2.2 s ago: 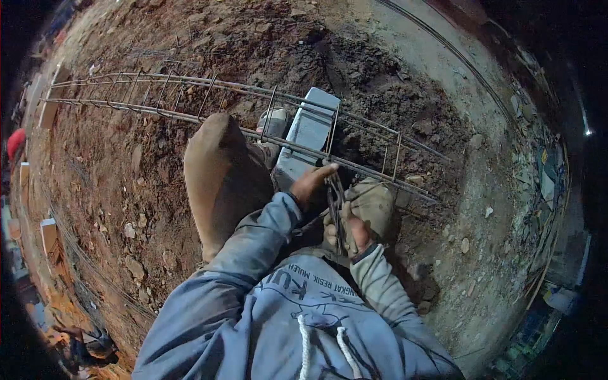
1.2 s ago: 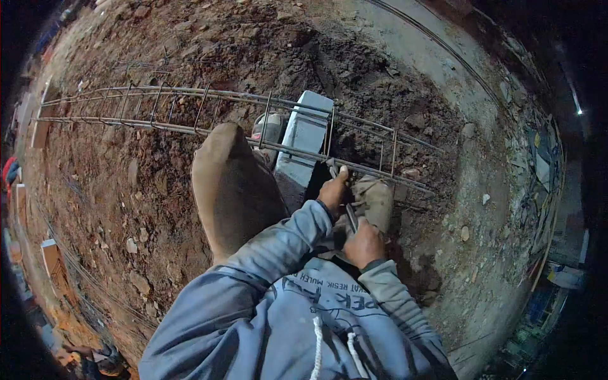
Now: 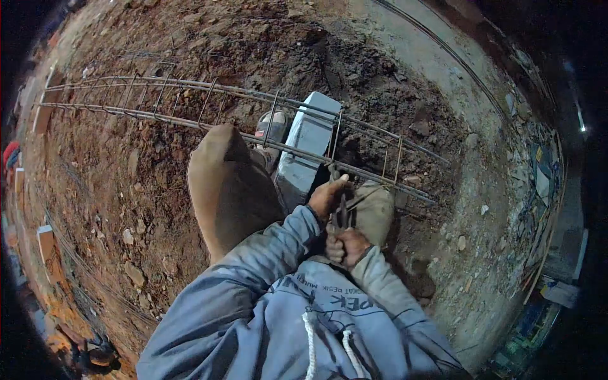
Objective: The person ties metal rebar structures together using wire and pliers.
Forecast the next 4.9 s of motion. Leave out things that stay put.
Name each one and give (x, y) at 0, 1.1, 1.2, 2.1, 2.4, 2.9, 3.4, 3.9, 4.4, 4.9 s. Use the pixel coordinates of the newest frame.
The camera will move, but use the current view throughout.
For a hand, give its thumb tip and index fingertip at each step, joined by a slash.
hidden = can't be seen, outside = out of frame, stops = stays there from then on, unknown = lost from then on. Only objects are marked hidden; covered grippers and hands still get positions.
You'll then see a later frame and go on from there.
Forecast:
metal pliers: (339, 204) (342, 211) (341, 210) (341, 198) (349, 197) (378, 189) (341, 204) (336, 203) (331, 206) (325, 202)
left hand: (343, 176)/(349, 187) (338, 170)/(335, 175) (334, 172)/(332, 177) (333, 186)/(334, 182) (334, 178)/(336, 178) (325, 185)/(327, 172) (314, 180)/(321, 171) (319, 188)/(325, 175) (321, 187)/(327, 176) (329, 177)/(325, 178)
right hand: (333, 225)/(334, 239) (342, 240)/(354, 221) (335, 238)/(334, 229) (338, 218)/(335, 208) (345, 204)/(344, 207) (371, 198)/(363, 187) (336, 208)/(328, 200) (330, 212)/(323, 201) (329, 215)/(320, 216) (316, 232)/(318, 232)

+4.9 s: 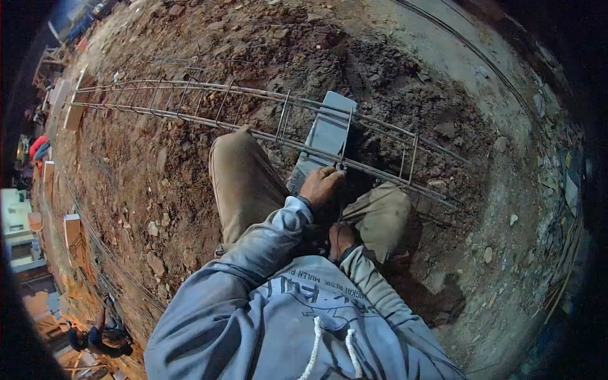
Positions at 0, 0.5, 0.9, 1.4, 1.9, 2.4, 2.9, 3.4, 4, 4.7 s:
metal pliers: (338, 201) (365, 200) (367, 187) (393, 152) (385, 154) stops
thin tie wire: hidden hidden hidden hidden (263, 169) (278, 148) (268, 141) (269, 142) (269, 140) (263, 139)
left hand: (339, 174)/(337, 176) (353, 171)/(353, 177) (337, 161)/(336, 169) (271, 123)/(272, 132) (260, 155)/(263, 156) (288, 120)/(282, 117) (259, 142)/(263, 139) (269, 141)/(276, 143) (263, 131)/(271, 133) (273, 152)/(278, 149)
right hand: (327, 231)/(331, 233) (364, 227)/(372, 224) (347, 208)/(358, 209) (379, 157)/(404, 156) (269, 184)/(264, 183) (291, 144)/(287, 142) (277, 146)/(277, 145) (271, 139)/(276, 146) (272, 137)/(278, 144) (260, 131)/(267, 135)

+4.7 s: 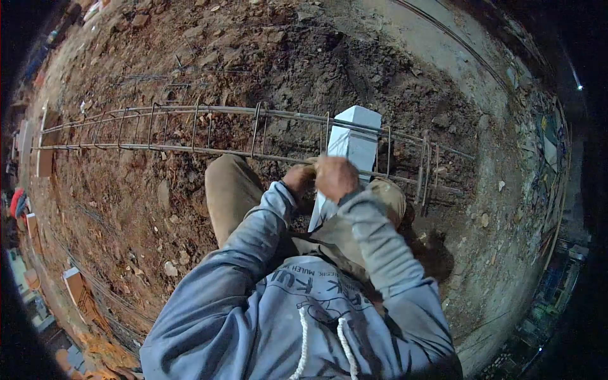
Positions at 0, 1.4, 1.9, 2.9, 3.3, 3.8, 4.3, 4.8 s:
metal pliers: (424, 169) (336, 203) (336, 199) (359, 188) (372, 166) (363, 146) (372, 168) (378, 170)
left hand: (322, 179)/(324, 174) (323, 167)/(322, 175) (320, 169)/(320, 177) (339, 189)/(324, 161) (371, 170)/(371, 154) (354, 171)/(344, 138) (363, 174)/(362, 165) (373, 179)/(370, 163)
right hand: (319, 165)/(325, 168) (335, 224)/(339, 205) (336, 218)/(340, 204) (368, 211)/(371, 213) (391, 161)/(391, 143) (395, 144)/(397, 139) (392, 168)/(394, 158) (394, 181)/(400, 176)

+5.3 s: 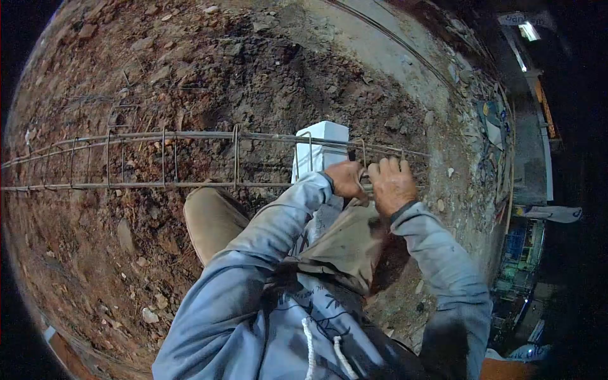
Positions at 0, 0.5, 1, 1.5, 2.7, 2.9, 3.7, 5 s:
metal pliers: (367, 179) (366, 191) (362, 186) (364, 189) (387, 154) (391, 154) (389, 169) (389, 169)
left hand: (362, 196)/(359, 183) (359, 198)/(358, 181) (356, 193)/(356, 168) (358, 202)/(358, 194) (386, 153)/(378, 156) (366, 148)/(359, 154) (303, 178)/(284, 187) (265, 165)/(261, 158)
right hand: (376, 178)/(378, 171) (368, 221)/(383, 219) (375, 181)/(380, 181) (374, 200)/(381, 191) (398, 167)/(385, 163) (397, 170)/(402, 154) (334, 216)/(325, 218) (275, 184)/(271, 182)

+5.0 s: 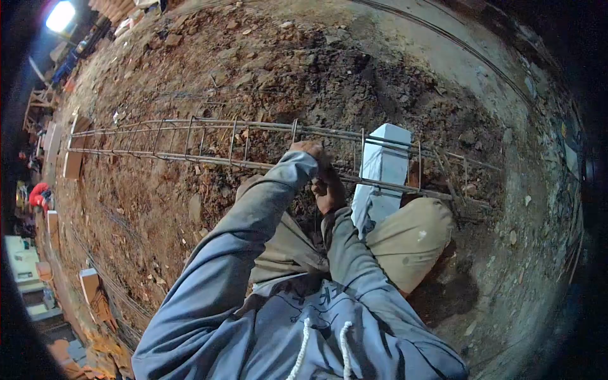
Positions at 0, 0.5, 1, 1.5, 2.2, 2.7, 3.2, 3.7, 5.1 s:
metal pliers: (448, 178) (448, 178) (448, 178) (448, 178) (448, 178) (448, 178) (448, 178) (448, 178) (298, 200)
thin tie wire: (316, 185) (300, 184) (297, 178) (293, 178) (288, 176) (290, 181) (289, 185) (289, 188) (268, 221)
left hand: (321, 157)/(320, 151) (297, 168)/(294, 161) (295, 171)/(287, 157) (286, 172)/(283, 169) (291, 179)/(290, 175) (281, 161)/(290, 165) (291, 181)/(289, 172) (288, 164)/(297, 175) (277, 177)/(277, 181)
right hand: (326, 173)/(323, 171) (307, 174)/(298, 176) (298, 177)/(294, 178) (293, 183)/(295, 182) (289, 182)/(292, 185) (292, 186)/(295, 186) (274, 165)/(279, 166) (291, 203)/(298, 206) (300, 222)/(301, 213)

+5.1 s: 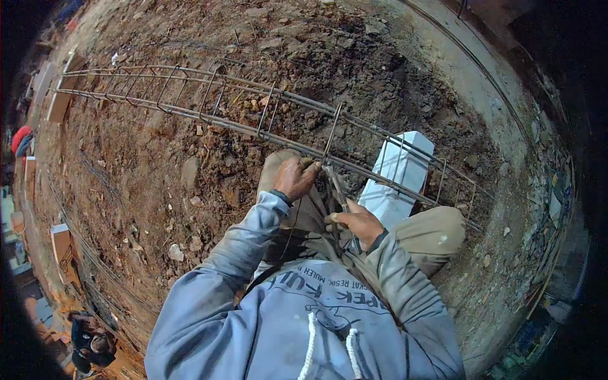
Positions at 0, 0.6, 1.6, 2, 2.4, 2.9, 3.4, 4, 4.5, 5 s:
metal pliers: (339, 194) (336, 196) (335, 211) (342, 214) (333, 212) (332, 213) (352, 220) (373, 194) (460, 184) (506, 181)
thin tie wire: (297, 209) (317, 168) hidden hidden hidden hidden hidden hidden hidden hidden
left hand: (319, 163)/(313, 166) (313, 169)/(311, 167) (335, 208)/(346, 201) (333, 209)/(349, 201) (336, 208)/(352, 198) (335, 210)/(342, 204) (339, 215)/(352, 205) (372, 159)/(389, 168) (478, 185)/(475, 174) (467, 148)/(460, 147)
right hand: (334, 216)/(331, 205) (325, 211)/(330, 213) (335, 231)/(324, 243) (339, 237)/(347, 235) (328, 239)/(319, 243) (326, 231)/(324, 246) (351, 228)/(367, 236) (370, 233)/(359, 242) (438, 214)/(442, 200) (500, 188)/(500, 186)

